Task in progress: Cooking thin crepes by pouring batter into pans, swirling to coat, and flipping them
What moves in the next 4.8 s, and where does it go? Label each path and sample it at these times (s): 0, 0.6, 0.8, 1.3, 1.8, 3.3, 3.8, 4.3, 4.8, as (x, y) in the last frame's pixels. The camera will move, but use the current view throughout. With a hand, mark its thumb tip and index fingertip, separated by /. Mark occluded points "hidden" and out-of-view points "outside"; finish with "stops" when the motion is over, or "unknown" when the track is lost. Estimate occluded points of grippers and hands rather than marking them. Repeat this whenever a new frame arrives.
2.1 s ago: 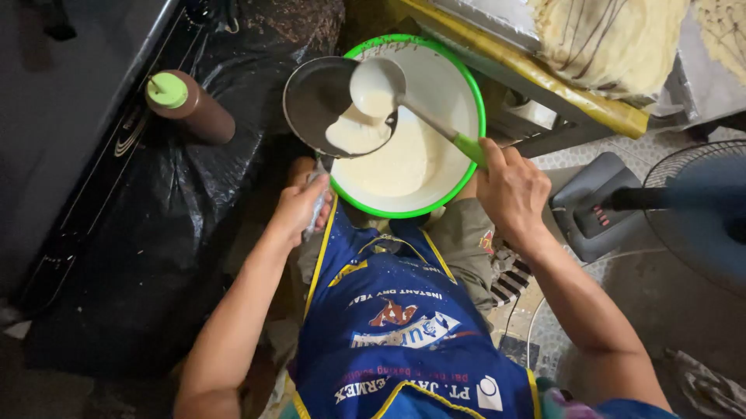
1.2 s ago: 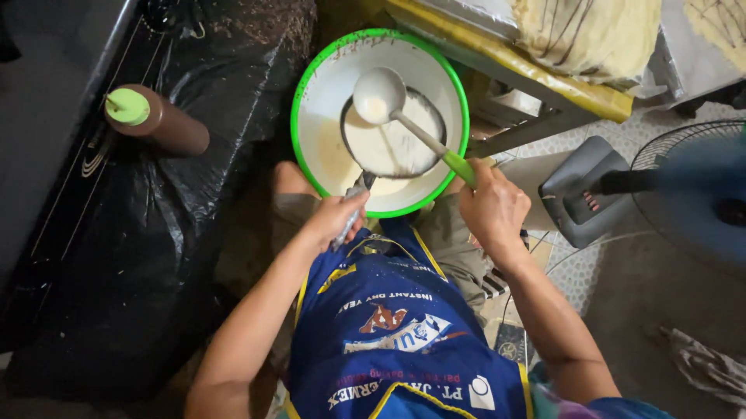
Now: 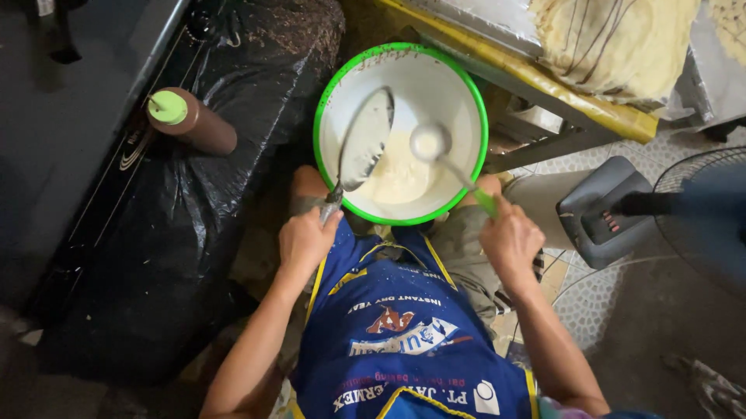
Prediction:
ladle with green handle: (452, 169) (469, 120) (451, 167) (435, 210) stops
dark frying pan with taped handle: (366, 140) (385, 134) (377, 143) (394, 148) (374, 153) outside stops
green frying pan with black handle: hidden hidden hidden outside outside outside outside outside (136, 22)
left hand: (341, 215)/(319, 226) (357, 209)/(350, 224) (340, 218)/(321, 222) (340, 213)/(334, 220) (373, 207)/(374, 227) outside unknown
right hand: (489, 222)/(495, 200) (505, 194)/(512, 163) (497, 211)/(495, 194) (455, 234)/(452, 218) (256, 103)/(291, 130) (530, 67)/(502, 60) outside outside (298, 173)/(295, 203)

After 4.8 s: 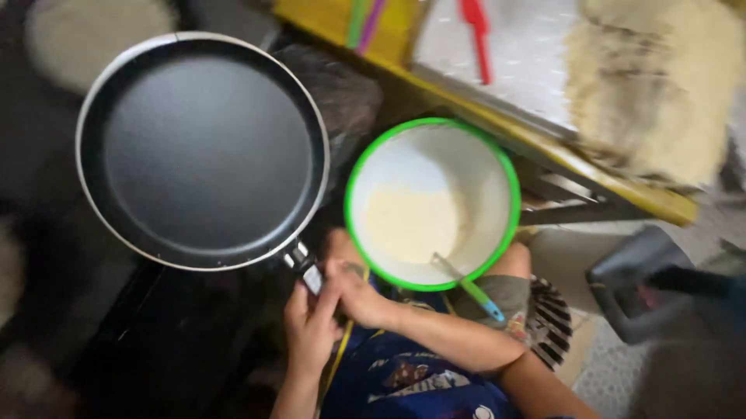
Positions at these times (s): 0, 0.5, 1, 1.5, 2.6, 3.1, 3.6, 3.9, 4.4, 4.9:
ladle with green handle: (464, 283) (464, 283) (464, 283) (464, 283) (464, 283) (464, 283) (464, 283) (452, 269) (477, 239) (458, 236)
green frying pan with black handle: (203, 151) (115, 285) (397, 254) (405, 247) hidden hidden hidden (338, 161) (394, 215) (415, 213)
chocolate squeeze bottle with green cap: (239, 191) (236, 186) (438, 228) (475, 278) (245, 162) stops
left hand: (334, 281)/(332, 281) (212, 386)/(228, 387) (378, 320)/(377, 340) (387, 313)/(384, 333) unknown
right hand: (332, 265)/(326, 292) (234, 217)/(240, 166) (446, 263)/(459, 231) (473, 299)/(490, 257) outside unknown

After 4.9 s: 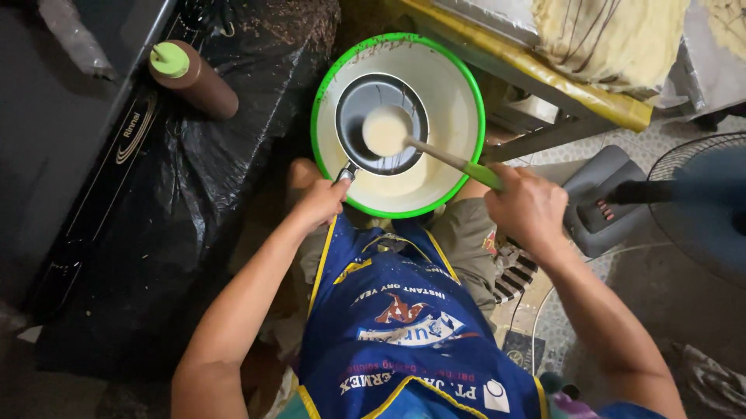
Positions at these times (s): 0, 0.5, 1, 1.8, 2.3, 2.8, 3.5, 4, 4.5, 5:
ladle with green handle: (427, 149) (419, 104) (411, 139) (456, 115) (469, 134) (466, 150) (456, 151) (452, 95) (445, 169) (426, 198)
green frying pan with black handle: (381, 123) (352, 108) (393, 107) (407, 114) (399, 100) (370, 99) (360, 91) (411, 118) (395, 97) (408, 108)
left hand: (347, 182)/(344, 200) (331, 173)/(333, 194) (373, 180)/(376, 198) (354, 192)/(350, 211) (346, 182)/(341, 202) (331, 178)/(332, 198) (327, 167)/(317, 180) (363, 187)/(359, 206) (334, 172)/(313, 171) (340, 172)/(319, 178)
right hand: (491, 192)/(493, 168) (480, 170)/(480, 141) (473, 198)/(474, 172) (504, 188)/(513, 164) (512, 208)/(522, 186) (495, 206)/(504, 190) (482, 206)/(491, 185) (488, 168)/(490, 142) (473, 210)/(478, 196) (448, 222)/(443, 210)

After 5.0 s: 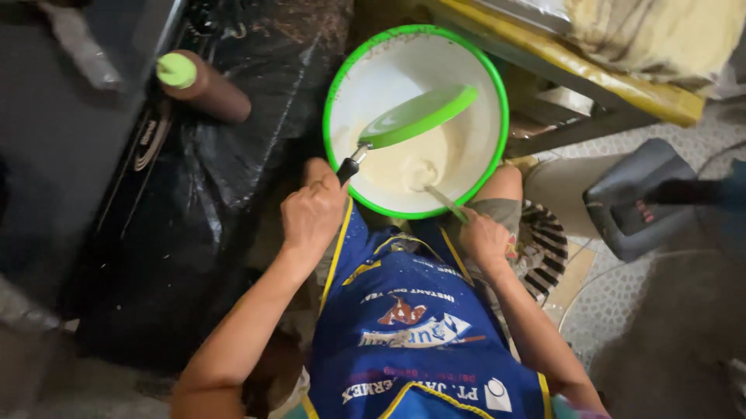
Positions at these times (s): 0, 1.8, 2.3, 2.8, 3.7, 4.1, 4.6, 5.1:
ladle with green handle: (443, 200) (458, 211) stops
green frying pan with black handle: (417, 116) outside hidden hidden outside stops
gray frying pan with taped handle: hidden outside outside outside (121, 219) (375, 160) (411, 158) (122, 175)
chocolate squeeze bottle with green cap: (204, 87) (204, 87) (204, 87) (204, 87) (220, 63) (413, 165) (471, 203) (300, 111)
left hand: (349, 180)/(328, 186) (63, 330)/(57, 293) unknown
right hand: (465, 226)/(460, 212) (495, 134)/(450, 117) outside outside (206, 94)/(215, 62) (426, 199)/(417, 153) (473, 232)/(481, 183) (288, 134)/(285, 88)

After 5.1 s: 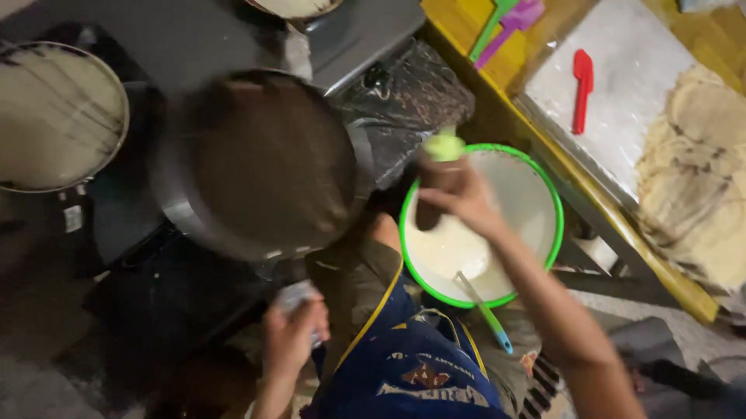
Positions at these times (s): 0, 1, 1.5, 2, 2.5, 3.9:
ladle with green handle: (483, 310) (512, 280) (527, 272) (534, 234) (524, 249) (509, 285)
gray frying pan with taped handle: (259, 163) (458, 222) (469, 220) (454, 196) (484, 183) (488, 241)
chocolate squeeze bottle with green cap: (438, 180) (327, 162) stops
left hand: (316, 299)/(317, 300) (403, 281)/(379, 278) (424, 262)/(409, 270) (414, 248)/(408, 264) (454, 266)/(449, 275) (421, 291)/(403, 282)
right hand: (421, 194)/(429, 156) (546, 317)/(559, 312) (581, 344)/(588, 321) (569, 314)/(585, 291) (562, 341)/(576, 317) (530, 336)/(538, 333)

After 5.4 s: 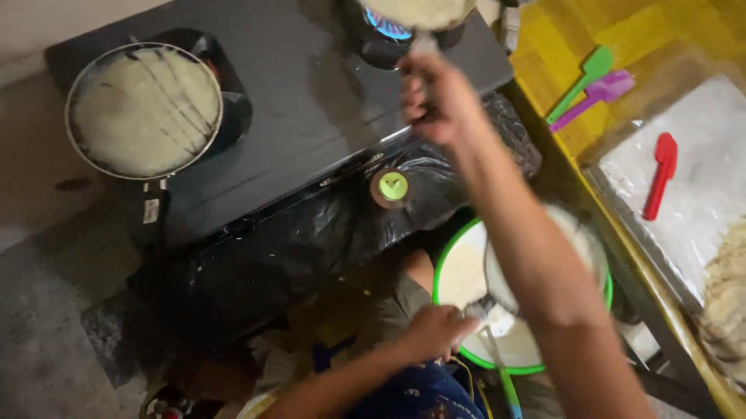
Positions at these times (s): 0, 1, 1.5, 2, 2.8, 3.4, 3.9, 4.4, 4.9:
dark frying pan with taped handle: (420, 9) outside outside (632, 231) (285, 180) (483, 300) (527, 330) (402, 205) (411, 223)
gray frying pan with taped handle: (548, 262) (370, 131) stops
chocolate squeeze bottle with green cap: (392, 190) (392, 190) (392, 190) (392, 190) (392, 190) (517, 361) (579, 385) (527, 248) hidden
right hand: (412, 61)/(410, 67) outside outside outside (380, 235)/(429, 193) (503, 400)/(527, 345) (556, 403)/(606, 398) (506, 249)/(542, 221) (457, 315)/(481, 297)

